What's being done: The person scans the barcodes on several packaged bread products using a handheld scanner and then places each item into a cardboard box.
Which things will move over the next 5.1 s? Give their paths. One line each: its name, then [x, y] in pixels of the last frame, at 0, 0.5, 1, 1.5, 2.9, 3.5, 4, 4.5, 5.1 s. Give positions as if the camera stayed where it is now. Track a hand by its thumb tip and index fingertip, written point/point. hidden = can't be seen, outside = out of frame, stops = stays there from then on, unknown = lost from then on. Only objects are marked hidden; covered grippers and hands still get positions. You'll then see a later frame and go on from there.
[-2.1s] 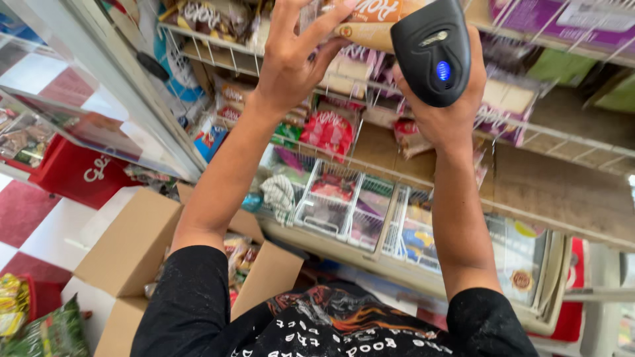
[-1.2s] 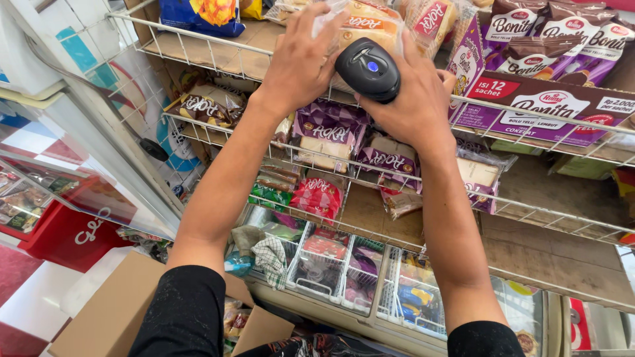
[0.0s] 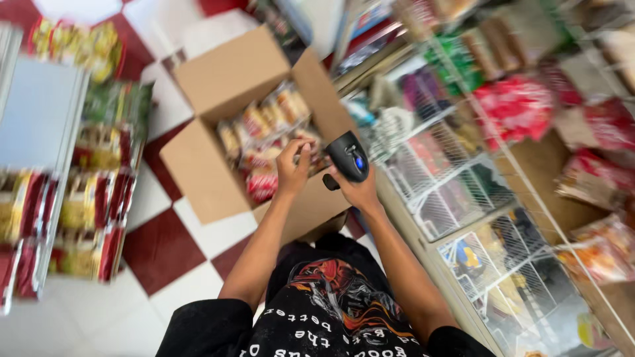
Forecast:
black handheld barcode scanner: [347, 159] [299, 147] [305, 142] [302, 146] [358, 201] [442, 279] [429, 289] [419, 286] [439, 274]
orange-label Aoka bread pack: [290, 103] [290, 103] [290, 103] [268, 111] [329, 182] [398, 228] [391, 241] [383, 243] [377, 254]
left hand: [307, 146]/[311, 142] [264, 160]/[259, 152] [281, 129]/[270, 118] [276, 123]/[273, 121] [298, 209]/[298, 199] [393, 259]/[407, 222] [376, 257]/[420, 233] [367, 256]/[413, 234] [376, 266]/[397, 245]
right hand: [331, 169]/[334, 159] [291, 152]/[292, 145] [295, 145]/[296, 139] [292, 147]/[291, 144] [332, 207]/[346, 198] [418, 269]/[433, 262] [410, 294]/[425, 289] [406, 296]/[419, 288] [410, 266]/[426, 262]

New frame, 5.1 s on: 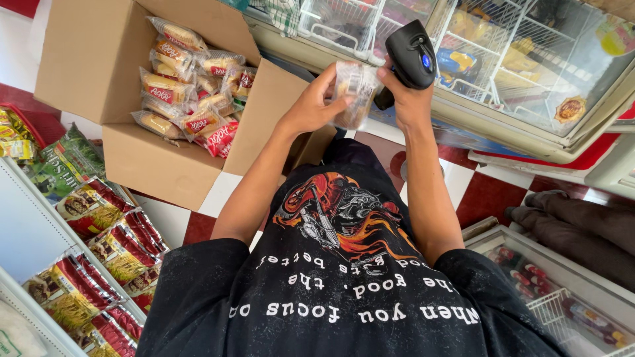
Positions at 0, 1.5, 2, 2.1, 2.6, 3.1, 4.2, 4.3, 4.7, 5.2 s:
black handheld barcode scanner: [411, 56] [340, 94] [348, 88] [384, 82] [414, 48] outside hidden hidden hidden outside
orange-label Aoka bread pack: [354, 94] [357, 32] [355, 32] [342, 48] [342, 54] outside hidden hidden hidden hidden
left hand: [350, 102]/[353, 65] [313, 49]/[325, 38] [312, 47]/[322, 36] [300, 47]/[312, 39] [292, 26]/[307, 40] outside unknown
right hand: [379, 74]/[392, 56] [314, 137]/[319, 109] [322, 123]/[324, 108] [347, 98]/[354, 89] [385, 59]/[395, 49] outside unknown

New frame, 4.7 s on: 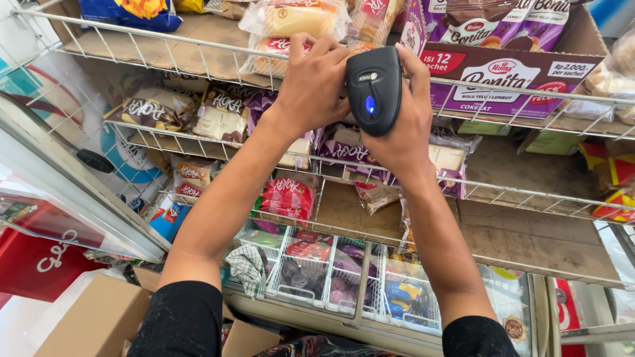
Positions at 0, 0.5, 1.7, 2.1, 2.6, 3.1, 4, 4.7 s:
black handheld barcode scanner: [374, 89] [288, 244] outside outside [252, 346] [319, 325] [348, 313] [331, 315]
red-label Aoka bread pack: [182, 315] [182, 315] [182, 315] [127, 336] [136, 353] [237, 323] [273, 316] [276, 327]
left hand: [359, 89]/[368, 53] [268, 242]/[263, 231] outside/[185, 351] outside outside [258, 340]/[248, 320] [282, 330]/[277, 306] [273, 335]/[268, 302]
right hand: [363, 105]/[373, 64] [266, 260]/[271, 223] outside outside outside/[243, 353] [301, 335]/[310, 322] [329, 323]/[335, 314] [314, 336]/[319, 321]

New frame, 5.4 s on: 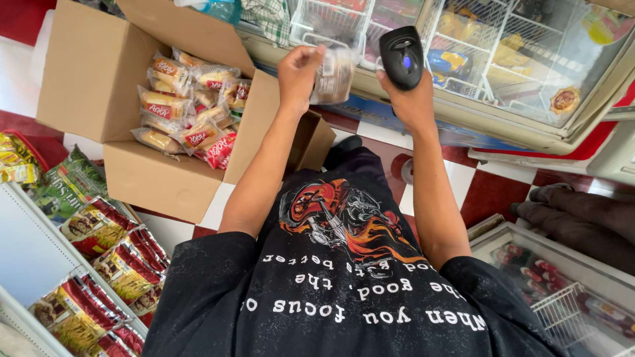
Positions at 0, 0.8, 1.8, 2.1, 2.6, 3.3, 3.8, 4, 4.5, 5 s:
black handheld barcode scanner: [402, 58] [340, 97] outside outside hidden hidden hidden outside [261, 102] [251, 104]
red-label Aoka bread pack: [332, 73] [348, 36] outside outside hidden hidden hidden hidden hidden hidden
left hand: [324, 52]/[323, 60] [311, 58]/[310, 65] outside outside unknown
right hand: [378, 80]/[386, 75] [317, 131]/[321, 115] [438, 19]/outside outside unknown

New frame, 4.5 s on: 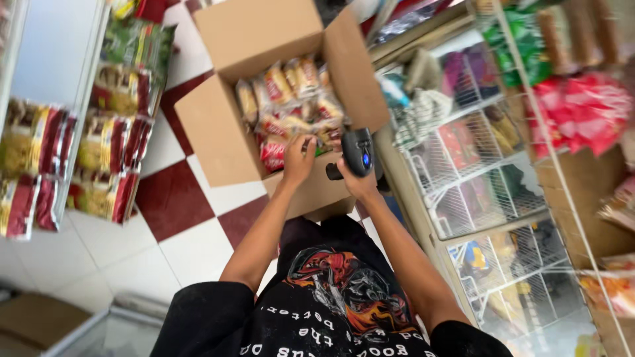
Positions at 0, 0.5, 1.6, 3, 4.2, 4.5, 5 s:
black handheld barcode scanner: [357, 153] [336, 133] [342, 122] [410, 170] [392, 196] [383, 196] [470, 224]
red-label Aoka bread pack: [286, 124] [286, 124] [297, 114] [372, 158] [385, 127] [382, 126] [428, 164]
left hand: [313, 138]/[312, 137] [305, 142]/[299, 126] [276, 114]/[274, 123] [356, 182]/[358, 184] [383, 152]/[377, 117] [380, 152]/[376, 118] [401, 173]/[389, 116]
right hand: [337, 159]/[342, 143] [323, 135]/[321, 130] [325, 126]/[329, 122] [395, 169]/[397, 156] [354, 204]/[361, 192] [344, 204]/[351, 192] [435, 212]/[450, 204]

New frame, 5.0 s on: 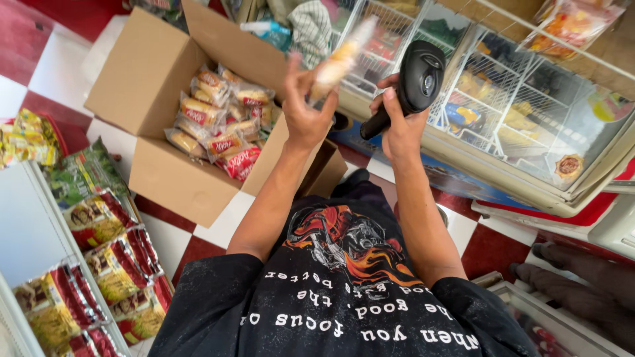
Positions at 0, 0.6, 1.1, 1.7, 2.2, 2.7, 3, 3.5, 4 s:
black handheld barcode scanner: [420, 77] [588, 2] outside hidden hidden hidden [341, 21] [284, 144] [292, 134]
red-label Aoka bread pack: [341, 60] [459, 9] hidden hidden hidden hidden hidden hidden hidden
left hand: [334, 87]/[282, 52] [427, 23]/[467, 15] unknown
right hand: [385, 93]/[393, 78] [506, 25]/outside outside unknown

